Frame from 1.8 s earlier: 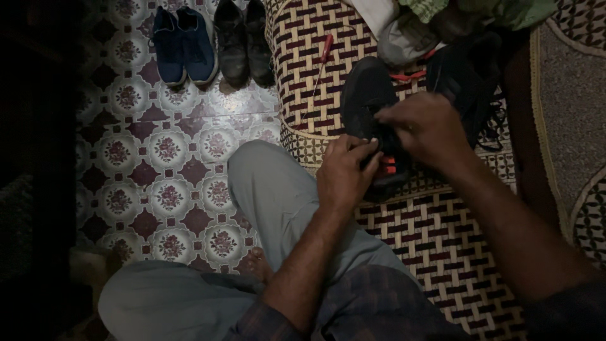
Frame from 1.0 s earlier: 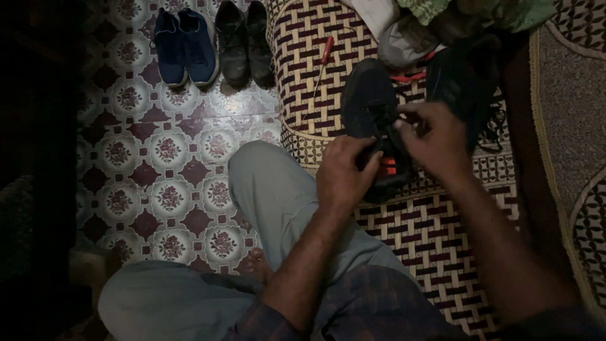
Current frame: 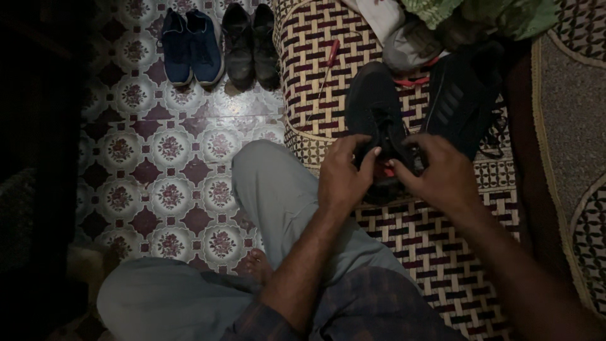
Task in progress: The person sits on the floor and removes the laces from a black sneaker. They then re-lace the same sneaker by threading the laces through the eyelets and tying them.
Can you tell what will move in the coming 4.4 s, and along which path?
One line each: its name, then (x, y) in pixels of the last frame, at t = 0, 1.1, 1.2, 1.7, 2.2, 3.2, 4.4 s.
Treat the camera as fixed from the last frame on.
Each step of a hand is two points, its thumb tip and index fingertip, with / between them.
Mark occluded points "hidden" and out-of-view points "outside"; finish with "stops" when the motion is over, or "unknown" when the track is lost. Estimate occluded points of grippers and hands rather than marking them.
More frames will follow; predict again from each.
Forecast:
black shoelace: (384, 124) (388, 128) (389, 128) (394, 126) (392, 128) (393, 125) (397, 128)
left hand: (375, 149)/(366, 139) (374, 160)/(385, 138) (376, 165)/(389, 142) (378, 168)/(387, 153) (406, 163)/(385, 157) (394, 163)/(383, 151) (392, 164)/(381, 152)
right hand: (399, 162)/(412, 140) (396, 131)/(402, 126) (397, 132)/(403, 127) (408, 119)/(405, 121) (402, 124)/(400, 123) (419, 97)/(414, 114) (422, 110)/(434, 120)

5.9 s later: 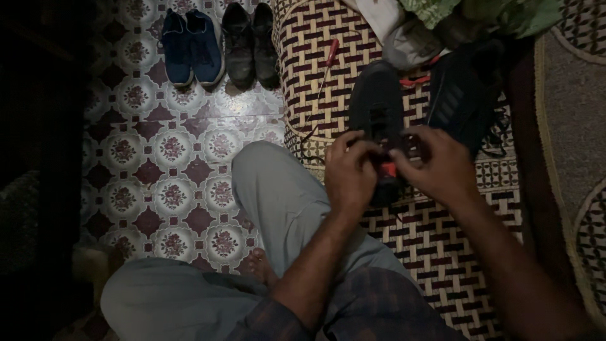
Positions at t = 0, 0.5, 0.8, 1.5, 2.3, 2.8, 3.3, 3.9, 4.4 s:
black shoelace: (382, 127) (382, 127) (378, 120) (395, 131) (377, 120) (381, 119) (368, 125) (377, 115) (375, 123)
left hand: (364, 158)/(373, 148) (359, 156)/(369, 150) (366, 157)/(370, 154) (367, 154)/(371, 154) (372, 158)/(376, 156) (372, 157)/(371, 139) stops
right hand: (395, 155)/(407, 130) (411, 145)/(407, 115) (382, 122)/(386, 107) (420, 137)/(416, 157) (385, 127)/(382, 115) (388, 112)/(389, 107) (383, 125)/(370, 114) (388, 117)/(369, 101) (388, 119)/(367, 117)

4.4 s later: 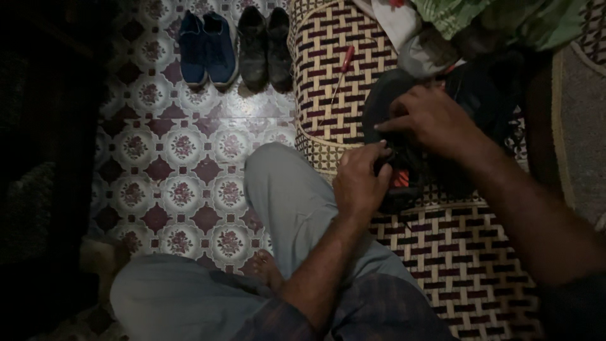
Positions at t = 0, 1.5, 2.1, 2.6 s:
black shoelace: (390, 132) (409, 117) (403, 132) (397, 135)
left hand: (387, 166)/(384, 146) (386, 168)/(385, 149) (383, 160)/(377, 144) (375, 153)/(362, 145)
right hand: (404, 128)/(382, 125) (452, 59)/(450, 55) (413, 140)/(415, 128) (411, 139)/(412, 133)

